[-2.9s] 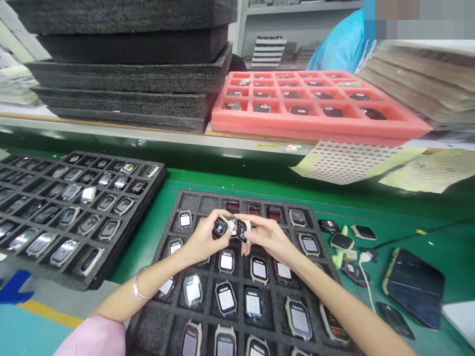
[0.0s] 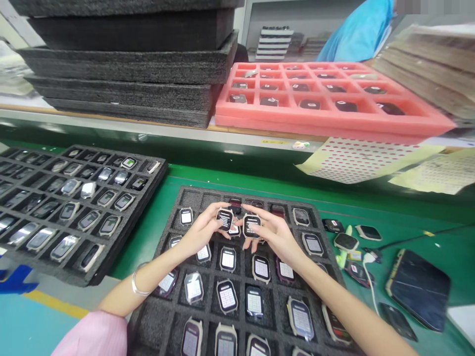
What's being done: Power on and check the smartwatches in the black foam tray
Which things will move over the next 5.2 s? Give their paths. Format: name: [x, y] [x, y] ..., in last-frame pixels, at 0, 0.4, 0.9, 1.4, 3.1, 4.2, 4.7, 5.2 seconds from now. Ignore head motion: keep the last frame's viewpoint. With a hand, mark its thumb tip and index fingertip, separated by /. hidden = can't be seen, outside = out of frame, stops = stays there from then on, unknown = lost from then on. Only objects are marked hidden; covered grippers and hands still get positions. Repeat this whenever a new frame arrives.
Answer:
silver smartwatch: [225, 219] [223, 215] [222, 218] [219, 211] [221, 201] [226, 221] [217, 212] [222, 216]
silver smartwatch: [252, 225] [248, 224] [246, 225] [242, 221] hidden [208, 203] stops
black smartwatch: [235, 206] [235, 206] [235, 206] [235, 206] [257, 209] [262, 234] [254, 234] [251, 228]
left hand: [224, 220]/[231, 206] [223, 221]/[228, 203] [230, 218]/[229, 206] [227, 214]/[225, 201] [237, 204]/[226, 191] [231, 228]/[234, 213] [223, 219]/[226, 203] [226, 228]/[230, 208]
right hand: [249, 225]/[242, 204] [243, 238]/[240, 202] [242, 237]/[238, 203] [237, 231]/[235, 208] [264, 213]/[256, 188] [265, 232]/[251, 211] [259, 226]/[247, 209] [254, 221]/[244, 207]

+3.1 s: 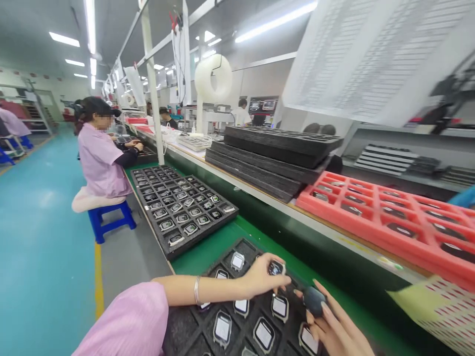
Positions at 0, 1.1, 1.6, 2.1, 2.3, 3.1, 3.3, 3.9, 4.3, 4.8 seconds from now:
silver smartwatch: [276, 269] [274, 292] [270, 277] [272, 283] [269, 291] [265, 292] [268, 289] [274, 299] [274, 299] [274, 289]
black smartwatch: [314, 301] [314, 322] [306, 317] [304, 315] [301, 313] [301, 316] [299, 316] [300, 318] [299, 319] [295, 304]
left hand: [292, 281]/[283, 264] [278, 303]/[286, 291] [273, 288]/[280, 274] [274, 298]/[283, 283] [273, 303]/[284, 290] [271, 302]/[280, 292] [276, 300]/[281, 286] [274, 294]/[284, 291] [275, 299]/[285, 293] [279, 293]/[282, 284]
right hand: [321, 305]/[316, 282] [318, 326]/[306, 297] [313, 314]/[302, 293] [307, 309]/[298, 292] [306, 314]/[297, 292] [304, 321]/[295, 297] [306, 318]/[294, 294] [300, 318]/[295, 299] [299, 315]/[294, 300] [287, 309]/[289, 287]

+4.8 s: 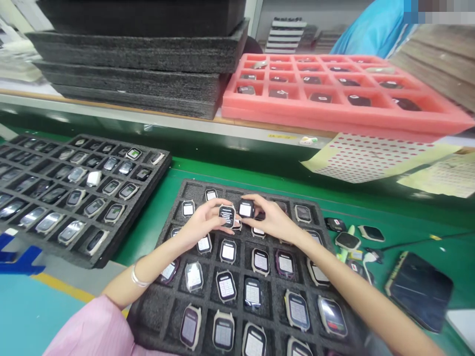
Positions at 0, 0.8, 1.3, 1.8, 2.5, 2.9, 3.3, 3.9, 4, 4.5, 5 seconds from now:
black smartwatch: [246, 209] [235, 201] stops
purple smartwatch: [258, 203] [258, 203] [260, 207] [273, 214] [258, 222] [258, 229] [257, 228] [257, 228] [257, 228] [257, 227] [258, 221]
left hand: [231, 218]/[232, 205] [231, 214]/[232, 205] [240, 212]/[236, 199] [239, 222]/[238, 202] [236, 226]/[238, 212] [235, 227]/[240, 213] [235, 228]/[242, 214] [234, 226]/[240, 214] [234, 226]/[240, 212] [232, 222]/[237, 208] [231, 215]/[238, 204]
right hand: [241, 218]/[239, 198] [268, 206]/[265, 207] [251, 207]/[257, 200] [265, 211]/[260, 203] [265, 221]/[252, 206] [263, 231]/[250, 214] [261, 230]/[247, 214] [260, 228]/[246, 212] [259, 228]/[246, 212] [260, 228]/[247, 213] [259, 221]/[250, 205]

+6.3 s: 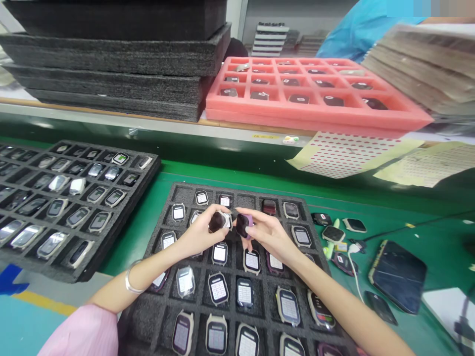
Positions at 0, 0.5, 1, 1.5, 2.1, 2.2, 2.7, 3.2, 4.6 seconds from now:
purple smartwatch: [243, 225] [243, 228] [243, 227] [243, 228] [243, 227] [243, 227] [243, 227] [242, 223] [249, 207]
left hand: [225, 228]/[229, 213] [223, 226]/[228, 212] [223, 228]/[229, 215] [224, 227]/[229, 214] [223, 226]/[228, 213] [223, 225]/[228, 212] [222, 226]/[228, 213] [223, 220]/[228, 206] [228, 219]/[228, 206]
right hand: [245, 230]/[236, 208] [246, 231]/[236, 213] [245, 231]/[234, 214] [245, 232]/[234, 213] [243, 231]/[233, 213] [244, 230]/[233, 213] [246, 232]/[234, 213] [245, 223]/[235, 208] [245, 216]/[241, 198]

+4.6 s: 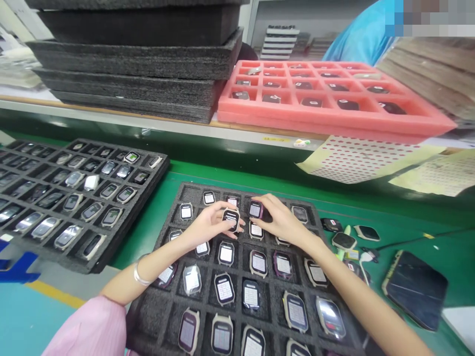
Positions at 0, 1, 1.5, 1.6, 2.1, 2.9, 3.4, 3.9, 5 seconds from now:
silver smartwatch: [231, 220] [227, 214] [195, 191] stops
dark maroon smartwatch: [276, 210] [276, 210] [276, 210] [276, 210] [279, 208] [251, 226] [252, 225] [249, 219] [247, 225]
champagne smartwatch: [299, 213] [299, 213] [299, 213] [299, 213] [320, 218] [313, 226] [293, 221] [285, 226] [284, 234]
left hand: [235, 221]/[236, 208] [237, 232]/[233, 203] [206, 199]/[198, 188] [212, 197]/[202, 189] [294, 219]/[286, 214] [278, 231]/[268, 222] [272, 238]/[274, 225] [259, 227]/[265, 210] [262, 234]/[266, 220]
right hand: [252, 219]/[248, 200] [279, 208]/[275, 207] [304, 216]/[301, 213] [300, 215]/[300, 212] [319, 218]/[315, 219] [330, 236]/[307, 211] [305, 219]/[289, 201] [293, 225]/[280, 207] [294, 235]/[278, 212]

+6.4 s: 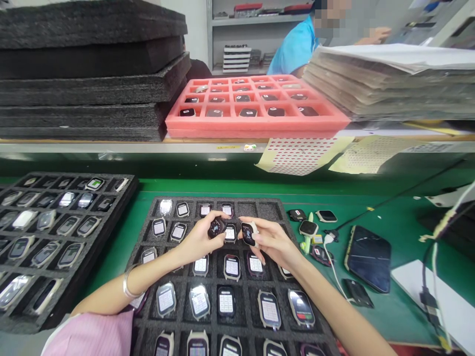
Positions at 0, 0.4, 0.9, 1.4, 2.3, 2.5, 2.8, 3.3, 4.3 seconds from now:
champagne smartwatch: [249, 233] [248, 234] [250, 226] [251, 228] [247, 232] [248, 232] [248, 232] [254, 236] [258, 242]
right hand: [253, 235]/[240, 217] [252, 233]/[238, 216] [252, 229]/[243, 209] [253, 227]/[244, 210] [250, 236]/[239, 217] [251, 235]/[240, 217] [250, 235]/[240, 216] [252, 241]/[239, 221] [260, 255]/[240, 226]

